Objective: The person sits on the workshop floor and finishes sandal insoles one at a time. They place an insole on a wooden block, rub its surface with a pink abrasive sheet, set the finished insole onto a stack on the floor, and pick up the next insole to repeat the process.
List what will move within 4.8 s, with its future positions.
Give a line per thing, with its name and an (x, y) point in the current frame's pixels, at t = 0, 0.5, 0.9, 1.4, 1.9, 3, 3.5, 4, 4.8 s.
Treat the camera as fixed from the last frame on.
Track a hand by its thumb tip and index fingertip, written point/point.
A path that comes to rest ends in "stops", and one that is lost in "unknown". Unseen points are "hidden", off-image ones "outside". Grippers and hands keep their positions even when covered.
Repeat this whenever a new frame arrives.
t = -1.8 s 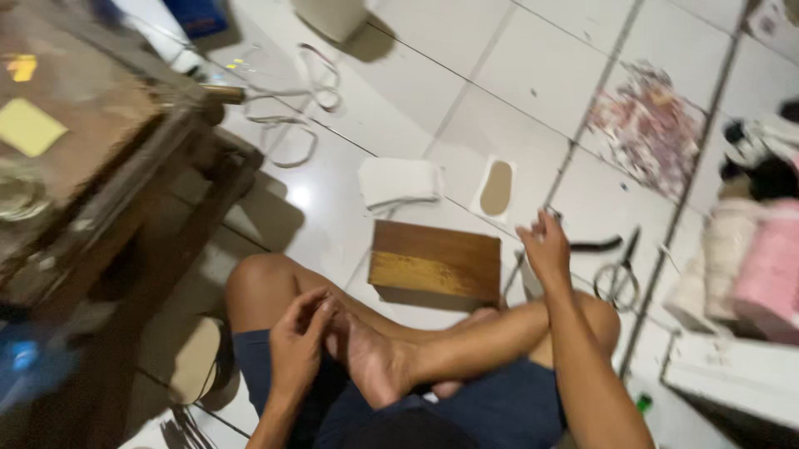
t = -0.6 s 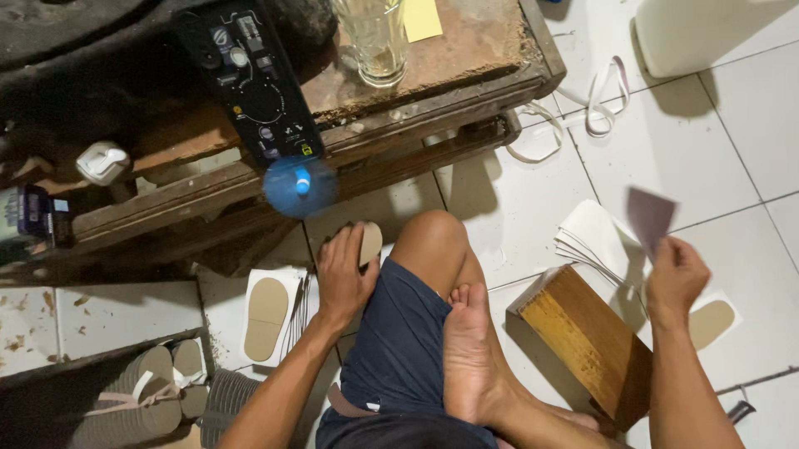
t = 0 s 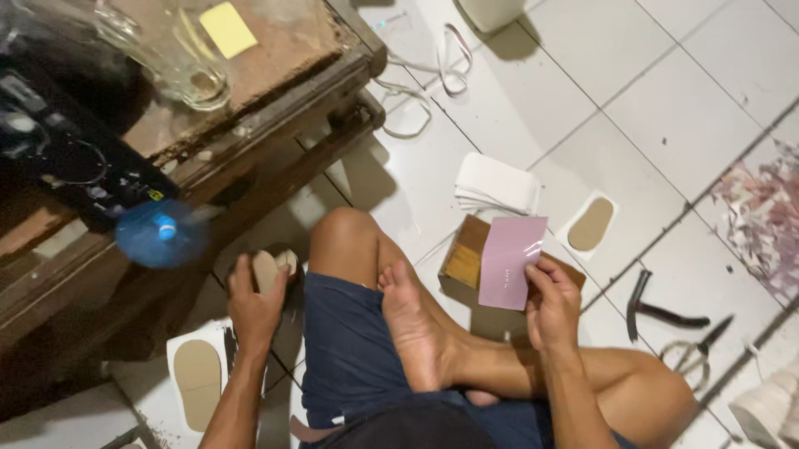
pink sheet with white backing: (512, 262) (459, 296) (497, 264) (496, 275) (496, 275) (513, 309) (491, 337) (475, 349) (473, 276)
tan insole: (266, 273) (399, 308) (407, 301) (483, 287) (487, 277) hidden hidden hidden hidden
left hand: (284, 266)/(244, 249) (407, 279)/(426, 270) (412, 266)/(416, 251) (462, 268)/(452, 266) (464, 262)/(454, 270) (500, 320)/(510, 303) (488, 297)/(491, 299) (486, 294)/(484, 298) (446, 321)/(482, 278)
right hand: (533, 267)/(531, 258) (488, 304)/(479, 290) (484, 299)/(490, 278) (514, 314)/(525, 304) (509, 312)/(526, 292) (553, 319)/(544, 305) (534, 321)/(527, 319) (507, 328)/(502, 325) (505, 284)/(505, 273)

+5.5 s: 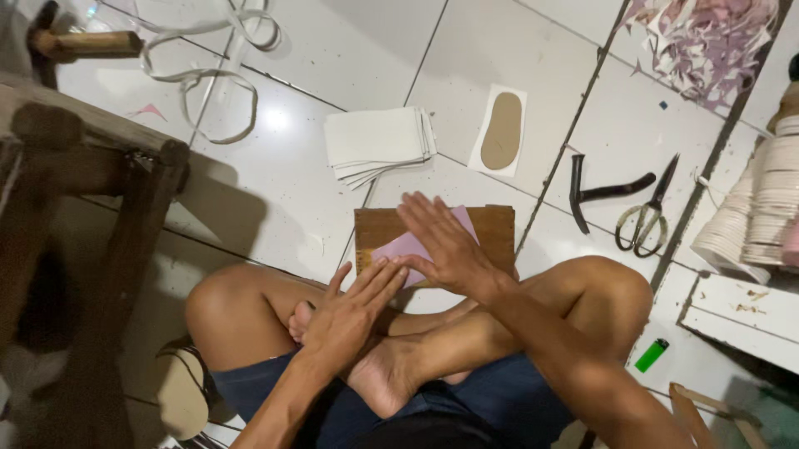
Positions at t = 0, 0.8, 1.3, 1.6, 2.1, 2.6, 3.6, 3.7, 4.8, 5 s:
pink sheet with white backing: (424, 247) (421, 259) (526, 194) (494, 121) stops
tan insole: hidden (421, 258) (521, 196) (494, 121) stops
pink sheet with white backing: (373, 136) (373, 136) (373, 136) (373, 136) (373, 136) (373, 136) (373, 136) (367, 128) (376, 196) (390, 258)
tan insole: (182, 393) (182, 393) (182, 393) (182, 393) (182, 393) (169, 368) (303, 378) (293, 368) (332, 341) (327, 345)
left hand: (370, 317)/(398, 270) (418, 319)/(416, 296) (409, 303)/(408, 278) (389, 309)/(386, 286) (181, 387)/(175, 374) (186, 376)/(142, 365) (286, 338)/(309, 311) (274, 330)/(308, 301) (322, 299)/(332, 284) (323, 311)/(335, 274)
right hand: (398, 258)/(396, 206) (451, 290)/(444, 287) (543, 264)/(540, 253) (512, 179)/(556, 140) (455, 219)/(474, 179) (452, 220)/(468, 184) (374, 161)/(376, 131) (376, 161)/(378, 138) (415, 193)/(406, 178) (428, 266)/(415, 252)

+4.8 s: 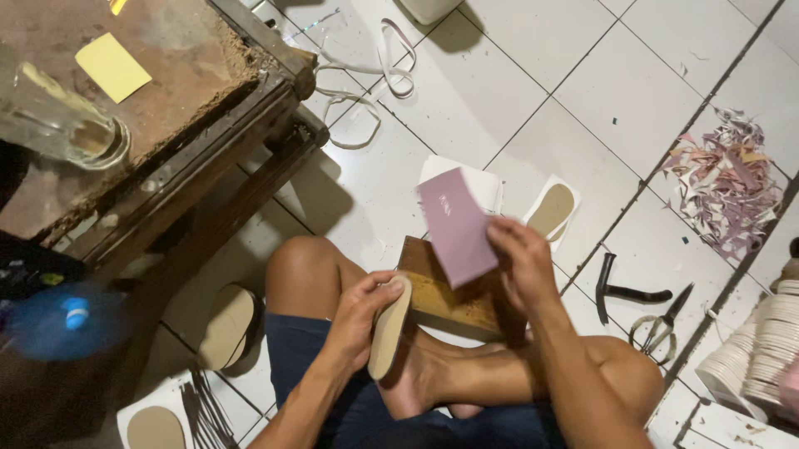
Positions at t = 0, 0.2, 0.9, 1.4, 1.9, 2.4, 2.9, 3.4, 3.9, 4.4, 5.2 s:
pink sheet with white backing: (457, 227) (453, 278) (454, 286) (458, 292) (458, 292) (460, 291) (453, 322) (471, 365) (464, 356) (462, 365) (458, 374)
tan insole: (390, 327) (395, 323) (385, 320) (461, 292) (457, 292) (460, 291) hidden hidden hidden hidden hidden
left hand: (398, 286)/(405, 279) (408, 289)/(421, 267) (384, 284)/(389, 271) (427, 286)/(418, 296) (424, 289)/(414, 300) (428, 289)/(413, 298) (437, 329)/(438, 321) (436, 329)/(441, 328) (449, 360)/(440, 301) (448, 366)/(444, 310) (434, 326)/(433, 323)
right hand: (495, 230)/(489, 219) (488, 291)/(478, 278) (460, 318)/(462, 295) (491, 304)/(500, 285) (487, 303)/(494, 291) (483, 301)/(496, 285) (469, 337)/(465, 317) (489, 331)/(482, 333) (476, 327)/(473, 323) (476, 342)/(479, 335) (462, 349)/(463, 348)

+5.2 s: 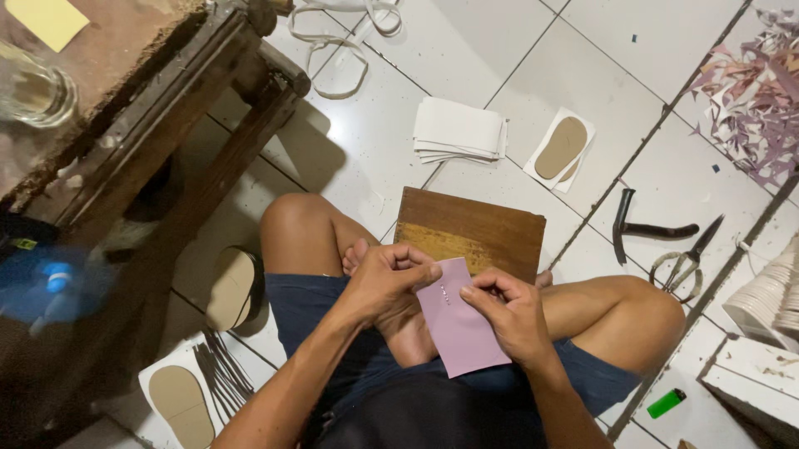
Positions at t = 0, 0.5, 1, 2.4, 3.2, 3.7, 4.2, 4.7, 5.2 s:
pink sheet with white backing: (459, 317) (474, 233) (487, 233) (459, 263) (597, 139) (561, 145) stops
tan insole: hidden hidden hidden (459, 265) (595, 139) (561, 145) stops
tan insole: (230, 288) (230, 288) (230, 288) (230, 288) (230, 288) (230, 288) (227, 273) (276, 314) (342, 307)
left hand: (433, 272)/(434, 270) (438, 279)/(444, 241) (412, 279)/(434, 258) (452, 251)/(451, 233) (367, 263)/(368, 246) (253, 282)/(249, 269) (259, 278)/(237, 269) (239, 284)/(282, 258) (341, 273)/(333, 266)
right hand: (465, 293)/(466, 292) (504, 231)/(508, 220) (421, 269)/(430, 221) (485, 294)/(479, 279) (600, 175)/(624, 162) (521, 166)/(535, 145) (455, 144)/(459, 134) (462, 143)/(465, 140) (457, 136)/(460, 136)

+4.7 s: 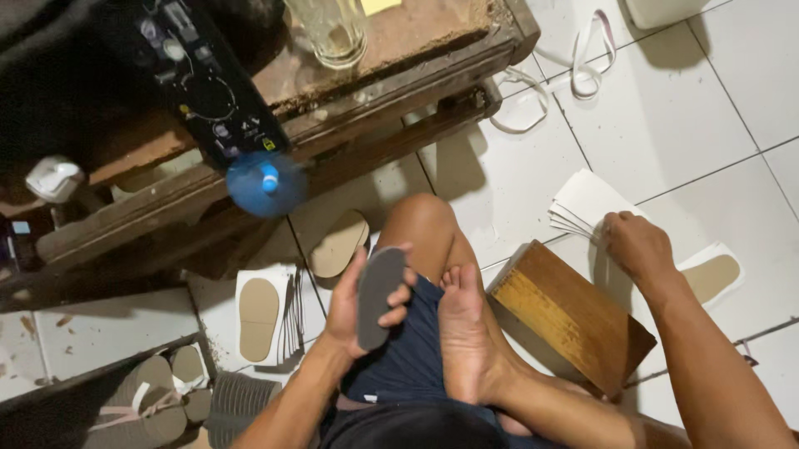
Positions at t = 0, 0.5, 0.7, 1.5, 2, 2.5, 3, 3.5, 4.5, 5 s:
pink sheet with white backing: (599, 206) (602, 201) (623, 189) (574, 322) (588, 319) (588, 319) (588, 319) (588, 317) (589, 382) (577, 393)
tan insole: (380, 297) (433, 322) (436, 322) (478, 330) (539, 325) (566, 314) (568, 313) (572, 312) hidden hidden
left hand: (365, 255)/(405, 252) (447, 292)/(440, 280) (450, 290)/(448, 277) (496, 299)/(506, 284) (534, 296)/(522, 285) (538, 295)/(523, 299) (538, 291)/(524, 298) (540, 292)/(525, 298) (570, 360)/(576, 346) (554, 336)/(556, 339)
right hand: (605, 229)/(609, 228) (607, 221)/(609, 222) (645, 205)/(641, 198) (601, 346)/(598, 327) (546, 357)/(548, 343) (572, 356)/(597, 343) (575, 351)/(603, 339) (582, 351)/(609, 339) (598, 368)/(593, 359) (603, 375)/(593, 372)

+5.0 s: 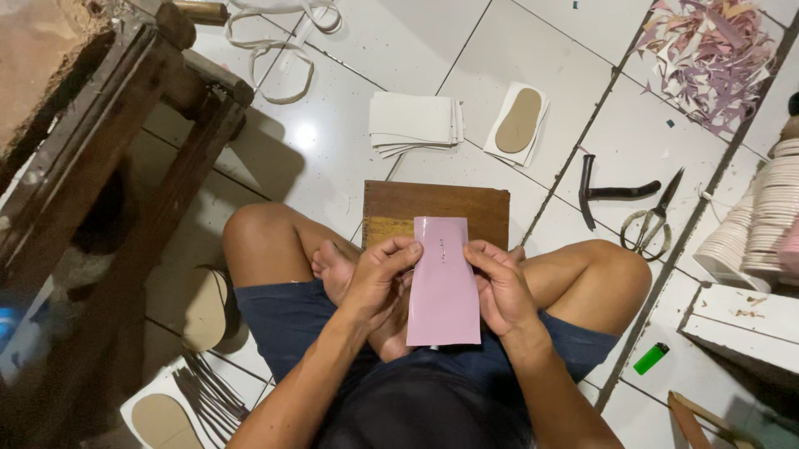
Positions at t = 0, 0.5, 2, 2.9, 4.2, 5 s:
pink sheet with white backing: (443, 281) (432, 279) (455, 210) (431, 234) (438, 218) (530, 125)
tan insole: hidden hidden hidden hidden (440, 219) (530, 123)
left hand: (416, 247)/(421, 247) (436, 277)/(428, 226) (395, 275)/(411, 254) (408, 257)/(403, 239) (434, 249)/(441, 230) (313, 267)/(315, 253)
right hand: (472, 248)/(465, 251) (461, 259)/(460, 250) (397, 242)/(383, 199) (444, 250)/(441, 255) (477, 247)/(482, 222) (541, 155)/(557, 146)

